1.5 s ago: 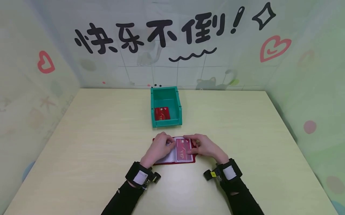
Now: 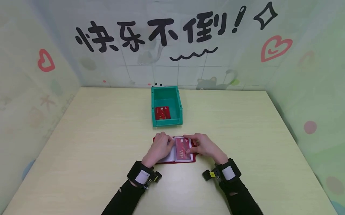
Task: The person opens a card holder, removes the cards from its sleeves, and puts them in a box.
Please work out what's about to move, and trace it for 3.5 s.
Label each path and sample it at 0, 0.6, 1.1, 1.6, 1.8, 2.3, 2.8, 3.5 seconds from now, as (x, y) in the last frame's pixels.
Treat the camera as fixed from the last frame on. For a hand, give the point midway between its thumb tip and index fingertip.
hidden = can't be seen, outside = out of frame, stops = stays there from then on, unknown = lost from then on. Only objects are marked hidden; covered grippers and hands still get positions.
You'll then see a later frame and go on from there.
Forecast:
red VIP card: (183, 149) (182, 148) (182, 148) (180, 148) (180, 148) (170, 147) (166, 117) (168, 111)
left hand: (171, 142) (172, 142) (172, 142) (172, 142) (171, 142) (167, 138) (162, 110) (163, 107)

